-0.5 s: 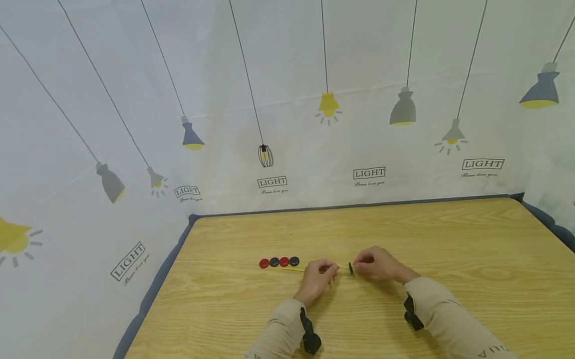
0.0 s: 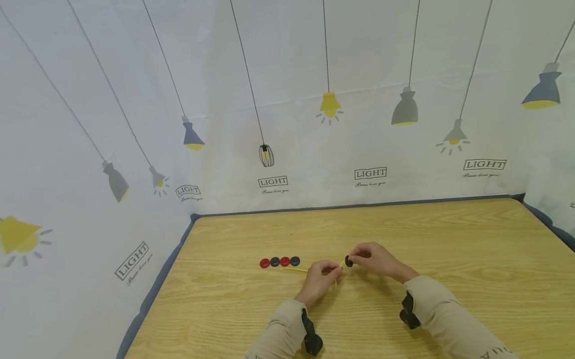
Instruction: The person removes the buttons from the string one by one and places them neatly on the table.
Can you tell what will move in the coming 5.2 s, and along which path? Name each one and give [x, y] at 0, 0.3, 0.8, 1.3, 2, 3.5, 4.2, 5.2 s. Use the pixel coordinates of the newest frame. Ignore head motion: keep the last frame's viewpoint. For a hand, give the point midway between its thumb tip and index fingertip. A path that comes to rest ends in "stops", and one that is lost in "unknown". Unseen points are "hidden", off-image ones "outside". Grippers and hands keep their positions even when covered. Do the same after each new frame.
black button: [349, 261] [344, 262] [343, 262] [342, 261] [337, 262] [302, 258] [284, 259] [255, 263]
yellow string: [335, 281] [306, 271] [306, 270] [308, 270] [304, 270] [325, 260] [325, 261] [324, 273]
left hand: [340, 264] [341, 259] [341, 255] [343, 256] [338, 257] [306, 255] [288, 256] [260, 259]
right hand: [348, 255] [345, 254] [343, 253] [342, 255] [346, 254] [359, 257] [365, 258] [372, 261]

